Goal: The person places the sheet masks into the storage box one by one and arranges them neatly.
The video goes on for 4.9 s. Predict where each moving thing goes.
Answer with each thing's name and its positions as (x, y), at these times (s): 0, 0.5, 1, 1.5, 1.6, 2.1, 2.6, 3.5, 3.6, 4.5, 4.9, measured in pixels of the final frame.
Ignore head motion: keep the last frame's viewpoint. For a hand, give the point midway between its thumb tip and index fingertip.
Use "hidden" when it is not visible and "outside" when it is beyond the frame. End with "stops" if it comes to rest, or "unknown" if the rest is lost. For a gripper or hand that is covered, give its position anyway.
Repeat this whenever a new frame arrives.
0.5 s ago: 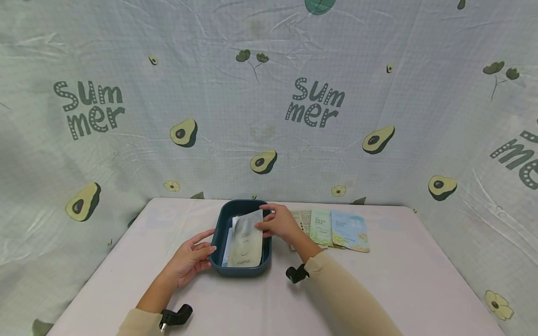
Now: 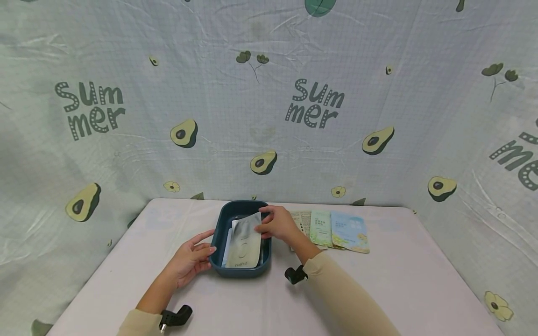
right hand: (254, 219) (255, 221) (259, 223) (270, 225) (271, 225) (280, 229) (290, 230) (309, 233) (311, 233) (332, 231) (339, 228)

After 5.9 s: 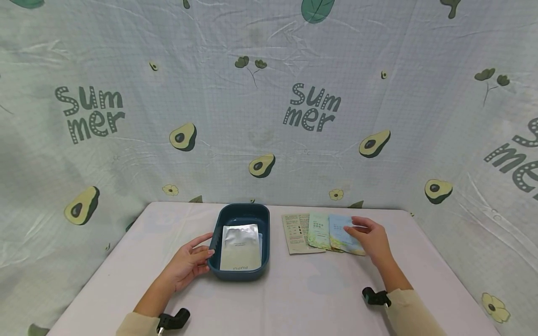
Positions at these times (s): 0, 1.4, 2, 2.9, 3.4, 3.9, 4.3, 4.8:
right hand: (345, 221) (351, 221) (351, 224) stops

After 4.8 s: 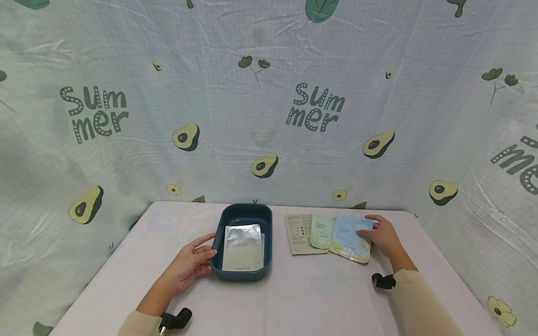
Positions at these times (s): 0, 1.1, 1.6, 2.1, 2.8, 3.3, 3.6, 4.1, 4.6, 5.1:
light blue sheet mask packet: (351, 239) (349, 243) (346, 245) (342, 248) (332, 252) (323, 252) (318, 251) (308, 247) (298, 245) (287, 242)
right hand: (358, 225) (355, 229) (353, 230) (349, 232) (337, 234) (329, 233) (323, 232) (314, 228) (304, 225) (293, 221)

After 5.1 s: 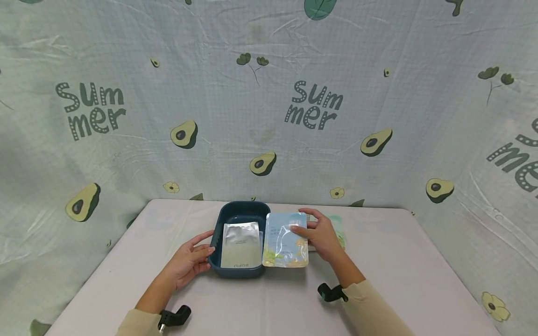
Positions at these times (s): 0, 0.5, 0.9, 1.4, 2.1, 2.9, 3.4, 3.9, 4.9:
light blue sheet mask packet: (286, 240) (274, 239) (269, 239) (261, 239) (254, 241) (247, 243) (243, 244) (241, 248) (241, 248)
right hand: (291, 219) (280, 218) (274, 217) (269, 217) (260, 219) (255, 223) (257, 225) (267, 224) (289, 231)

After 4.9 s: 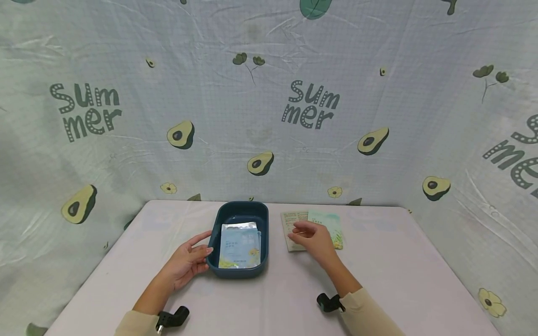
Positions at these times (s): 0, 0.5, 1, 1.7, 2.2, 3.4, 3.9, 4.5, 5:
right hand: (287, 230) (297, 232) (306, 232) (318, 223) (322, 219) (325, 215) stops

